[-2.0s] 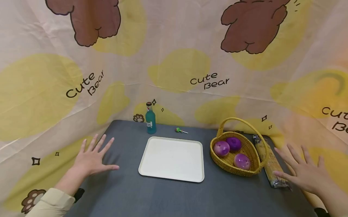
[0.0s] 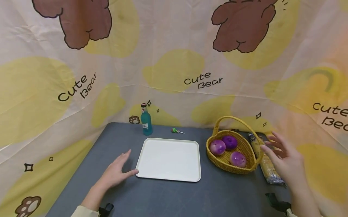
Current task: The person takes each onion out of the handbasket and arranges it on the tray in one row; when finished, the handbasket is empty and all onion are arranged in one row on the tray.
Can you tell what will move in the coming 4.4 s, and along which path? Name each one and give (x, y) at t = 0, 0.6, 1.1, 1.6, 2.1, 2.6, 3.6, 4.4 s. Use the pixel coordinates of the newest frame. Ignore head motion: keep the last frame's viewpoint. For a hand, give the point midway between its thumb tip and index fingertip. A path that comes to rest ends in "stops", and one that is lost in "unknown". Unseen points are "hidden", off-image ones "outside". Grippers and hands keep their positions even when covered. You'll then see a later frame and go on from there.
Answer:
light purple onion: (217, 147) (217, 147) (217, 147) (217, 147) (217, 147) (217, 148) (215, 143) (203, 145)
left hand: (131, 160) (138, 167) stops
right hand: (264, 141) (234, 145) (222, 143) (216, 142) (214, 145) (214, 146) (213, 142) (201, 144)

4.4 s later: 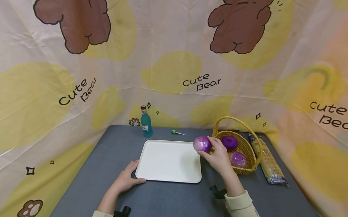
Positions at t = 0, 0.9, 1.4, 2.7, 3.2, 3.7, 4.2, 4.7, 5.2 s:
light purple onion: (202, 145) (187, 147) (181, 148) (166, 150) (160, 152) (157, 154) (156, 155) (157, 154) (155, 158)
right hand: (200, 145) (185, 146) (178, 146) (162, 148) (157, 150) (154, 152) (151, 152) (151, 150) (154, 145)

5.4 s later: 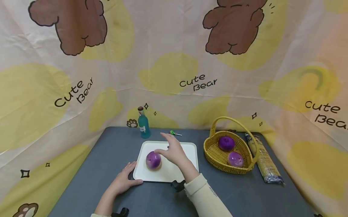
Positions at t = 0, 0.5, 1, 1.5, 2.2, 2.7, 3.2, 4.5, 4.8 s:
right hand: (155, 142) (170, 136) (185, 134) (196, 135) (213, 138) (221, 140) (225, 145) (230, 156) (231, 154)

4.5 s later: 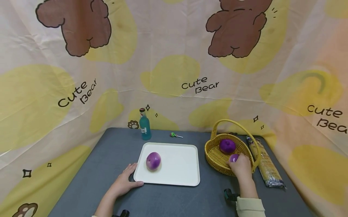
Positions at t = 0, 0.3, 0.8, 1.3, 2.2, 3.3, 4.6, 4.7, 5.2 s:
light purple onion: (236, 161) (235, 159) (231, 154) (222, 150) (201, 150) (177, 157) (170, 161) stops
right hand: (231, 159) (232, 156) (227, 152) (218, 147) (196, 148) (172, 156) (165, 160) stops

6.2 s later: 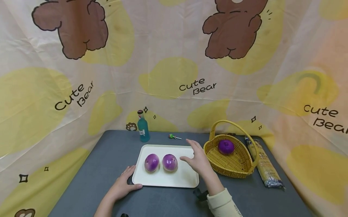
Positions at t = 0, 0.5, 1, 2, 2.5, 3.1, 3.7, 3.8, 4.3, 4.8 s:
dark purple onion: (226, 147) (226, 147) (226, 147) (226, 146) (226, 146) (223, 146) (220, 145) (219, 146) (210, 147) (202, 149)
right hand: (181, 149) (193, 145) (206, 143) (222, 143) (223, 145) (221, 143) (217, 143) (216, 144) (206, 145) (197, 148)

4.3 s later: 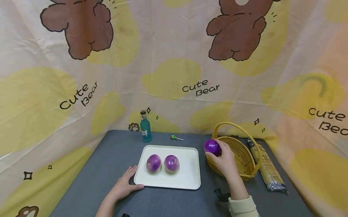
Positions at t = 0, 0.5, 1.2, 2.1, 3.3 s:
dark purple onion: (213, 148) (204, 151) (195, 156) (190, 163) (189, 165)
right hand: (208, 147) (200, 149) (190, 155) (185, 162) (188, 158)

